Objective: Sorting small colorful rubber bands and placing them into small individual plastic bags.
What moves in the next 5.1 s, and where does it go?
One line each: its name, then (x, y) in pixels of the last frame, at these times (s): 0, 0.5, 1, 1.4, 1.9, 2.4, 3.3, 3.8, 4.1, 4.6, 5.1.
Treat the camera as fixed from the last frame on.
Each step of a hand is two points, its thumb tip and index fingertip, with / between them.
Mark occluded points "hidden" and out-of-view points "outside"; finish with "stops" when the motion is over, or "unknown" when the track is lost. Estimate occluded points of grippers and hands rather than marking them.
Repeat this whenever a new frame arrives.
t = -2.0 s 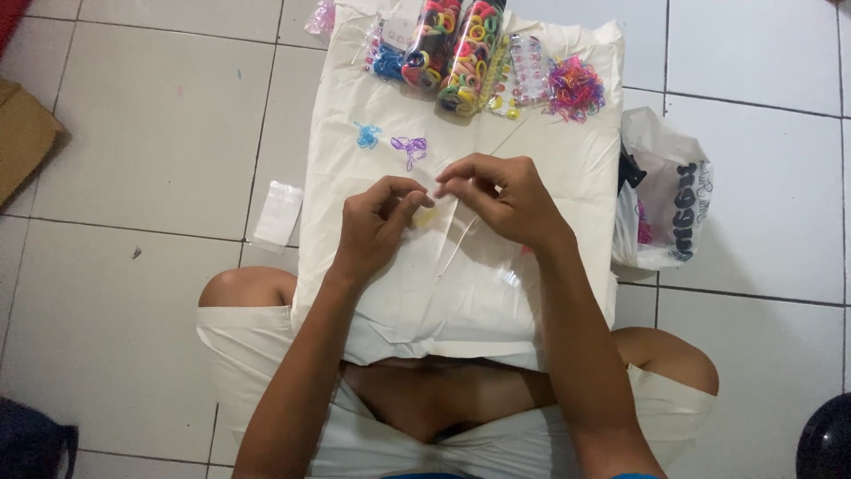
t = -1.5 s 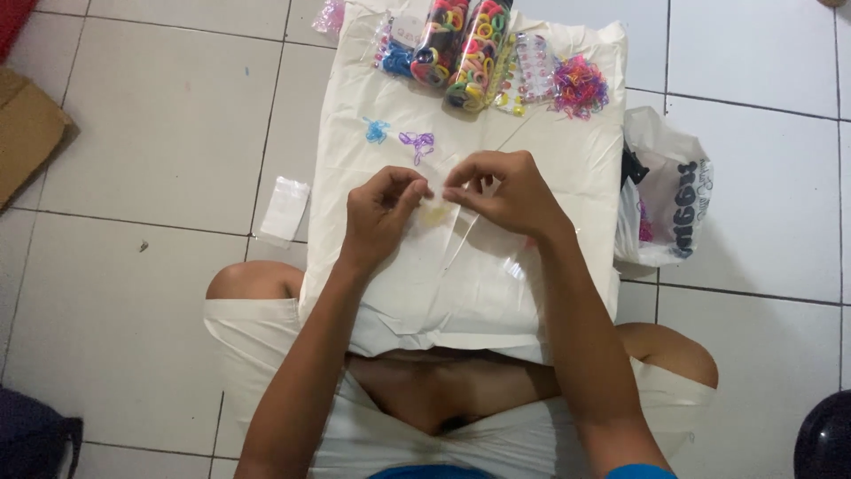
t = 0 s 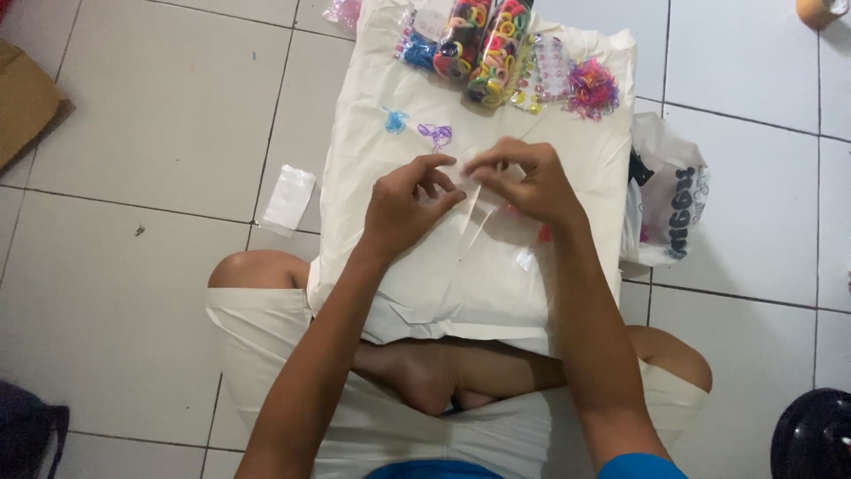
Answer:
small clear bag of yellow rubber bands: (468, 185) (459, 200) (457, 204) (454, 203) (462, 175) (468, 193) (481, 189) stops
left hand: (460, 192)/(453, 160) (461, 196)/(458, 171) (461, 194)/(458, 169) (463, 186)/(457, 165) (464, 194)/(456, 156) (421, 151)/(422, 145) (264, 222)/(247, 212) (273, 221)/(264, 217) (269, 212)/(262, 211) (265, 207)/(260, 203) (262, 197)/(252, 192)
right hand: (473, 177)/(470, 168) (481, 160)/(485, 156) (477, 175)/(472, 174) (479, 174)/(474, 169) (513, 134)/(506, 140) (487, 162)/(491, 165) (490, 147)/(506, 134) (488, 147)/(501, 135) stops

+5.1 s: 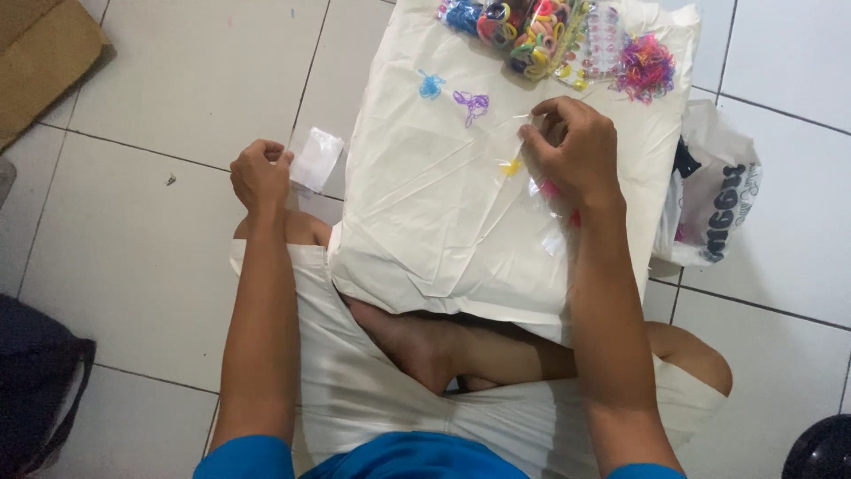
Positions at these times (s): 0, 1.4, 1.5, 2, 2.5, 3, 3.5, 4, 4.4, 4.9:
small clear plastic bag: hidden (310, 159) (311, 159) (315, 160) (313, 162) (310, 166) (315, 183) (305, 162) (317, 139) (523, 102)
left hand: (286, 157)/(277, 151) (289, 150)/(289, 157) (288, 150)/(289, 156) (298, 153)/(302, 159) (299, 161)/(302, 160) (313, 173)/(305, 167) (329, 210)/(334, 203) (306, 177)/(304, 176) (359, 160)/(354, 158) (549, 133)/(541, 99)
right hand: (527, 123)/(537, 111) (523, 121)/(535, 110) (522, 120)/(534, 110) (521, 120)/(533, 108) (520, 121)/(533, 108) (520, 121)/(533, 109) (520, 123)/(532, 110) (523, 119)/(534, 112) (531, 107)/(540, 94) (557, 105)/(560, 104)

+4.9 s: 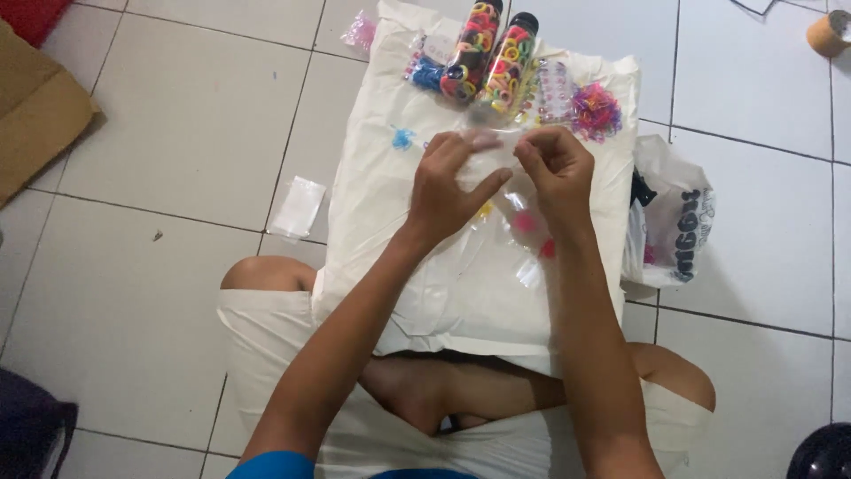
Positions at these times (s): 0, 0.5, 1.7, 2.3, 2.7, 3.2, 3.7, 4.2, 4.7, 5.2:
small clear plastic bag: (487, 144) (491, 156) (472, 152) (480, 160) (469, 160) (483, 168) (471, 175) (399, 145) (391, 141) (404, 143)
left hand: (511, 170)/(501, 142) (488, 161)/(468, 134) (469, 153)/(442, 134) (458, 144)/(459, 147) (447, 135)/(452, 144) (484, 168)/(496, 137) (488, 173)/(478, 149) (411, 142)/(386, 123) (405, 138)/(379, 127) (421, 138)/(396, 125)
right hand: (519, 144)/(522, 143) (512, 150)/(532, 132) (497, 153)/(505, 143) (527, 148)/(522, 153) (537, 146)/(503, 138) (509, 168)/(486, 159) (493, 174)/(479, 163) (468, 173)/(465, 147) (430, 176)/(427, 153) (438, 177)/(434, 145)

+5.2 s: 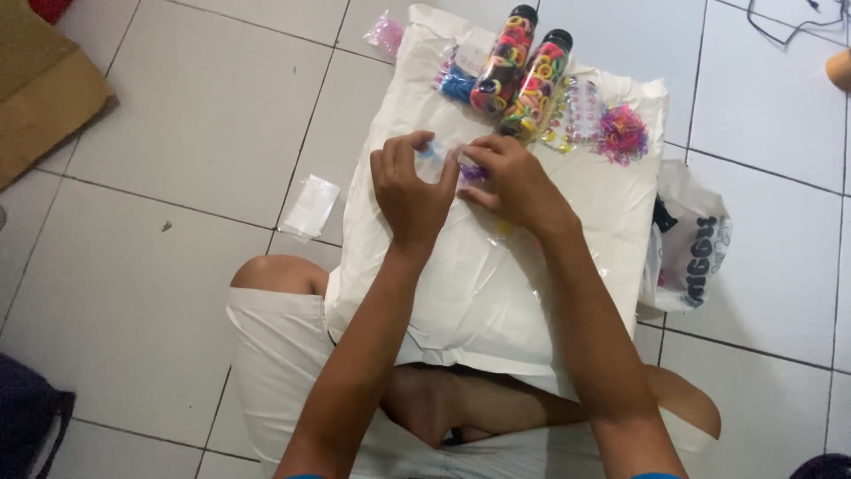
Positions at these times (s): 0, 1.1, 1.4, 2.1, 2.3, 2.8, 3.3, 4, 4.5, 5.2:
small clear plastic bag: (437, 157) (486, 160) (484, 155) (481, 156) (482, 157) (486, 156) (488, 158) (492, 158) (494, 155) (489, 149)
bunch of purple rubber bands: (472, 172) (513, 144) (500, 145) (489, 151) (486, 156) (485, 163) (474, 167) stops
left hand: (454, 152)/(432, 139) (481, 151)/(476, 132) (483, 155)/(484, 136) (481, 154)/(480, 134) (481, 153)/(480, 136) (484, 152)/(470, 142) (478, 150)/(468, 142) (498, 162)/(466, 143) (485, 146)/(482, 125) (481, 148)/(476, 133)
right hand: (466, 192)/(465, 159) (510, 147)/(510, 139) (500, 157)/(500, 145) (501, 151)/(516, 121) (500, 151)/(513, 124) (504, 150)/(511, 125) (503, 146)/(518, 120) (504, 143)/(520, 119) (509, 141)/(524, 118) (506, 153)/(520, 118)

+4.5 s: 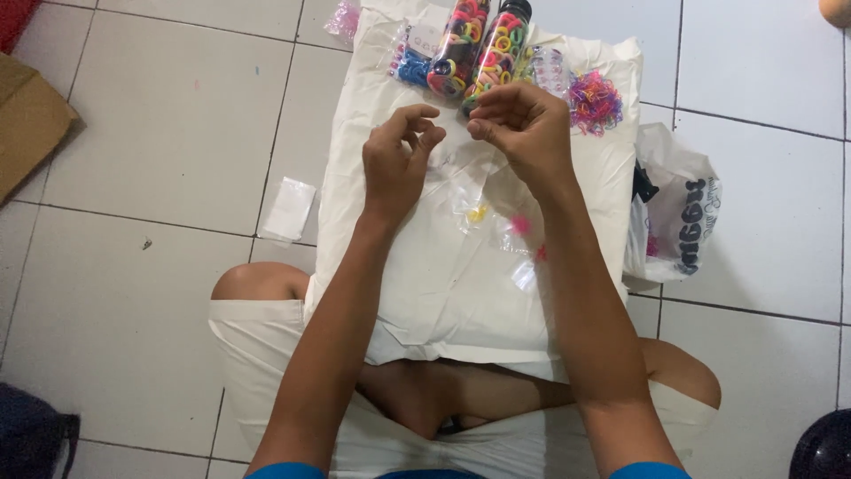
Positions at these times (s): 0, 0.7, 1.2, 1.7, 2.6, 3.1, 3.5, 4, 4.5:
small clear plastic bag: (453, 145) (446, 140) (442, 136) (406, 131) (437, 145) (444, 149) (405, 126) (407, 127) (447, 149)
bunch of purple rubber bands: (437, 162) (434, 161) (433, 156) (401, 140) (430, 155) (438, 155) (402, 131) (405, 133) (443, 144)
left hand: (443, 136)/(436, 115) (440, 138)/(431, 123) (434, 133)/(426, 119) (385, 96)/(378, 97) (430, 129)/(424, 117) (442, 119)/(431, 117) (392, 102)/(381, 98) (396, 104)/(385, 100) (439, 128)/(430, 124)
right hand: (467, 129)/(480, 103) (465, 141)/(474, 104) (485, 110)/(491, 90) (526, 133)/(522, 124) (492, 122)/(493, 125) (466, 133)/(466, 134) (457, 148)/(455, 129) (437, 159)/(443, 152) (467, 135)/(474, 134)

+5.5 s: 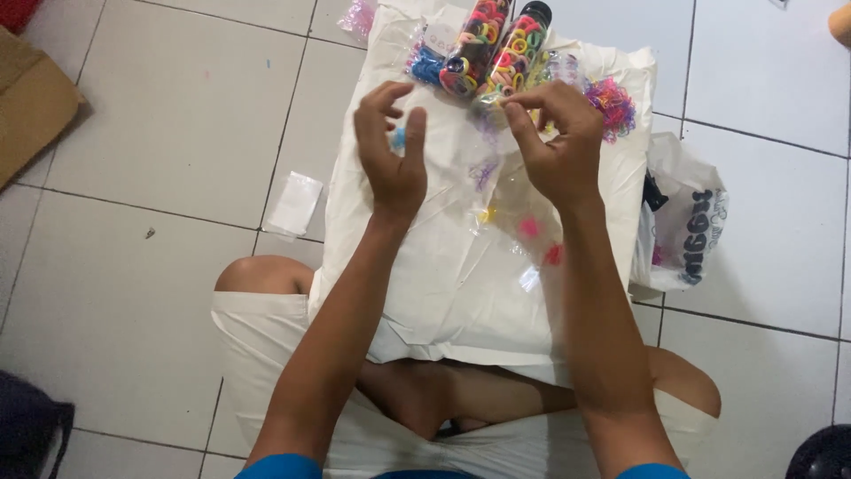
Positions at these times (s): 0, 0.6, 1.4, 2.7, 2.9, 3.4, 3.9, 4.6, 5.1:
small clear plastic bag: (487, 137) (496, 139) (480, 164) (448, 178) (413, 208) (439, 204) stops
bunch of purple rubber bands: (485, 130) (495, 154) (478, 183) (443, 185) (417, 208) (430, 218) stops
left hand: (420, 113)/(412, 88) (583, 410)/(581, 426) (470, 147)/(439, 89) (420, 186)/(410, 146) (404, 194)/(396, 166) (399, 177)/(389, 158) (275, 204)/(249, 189) (286, 217)/(268, 212) (278, 209)/(274, 212)
right hand: (510, 107)/(508, 107) (512, 98)/(517, 105) (491, 132)/(491, 121) (501, 110)/(501, 96) (495, 114)/(498, 99) (493, 114)/(498, 103) (492, 119)/(495, 105) (491, 118)/(492, 102) (492, 122)/(494, 113)

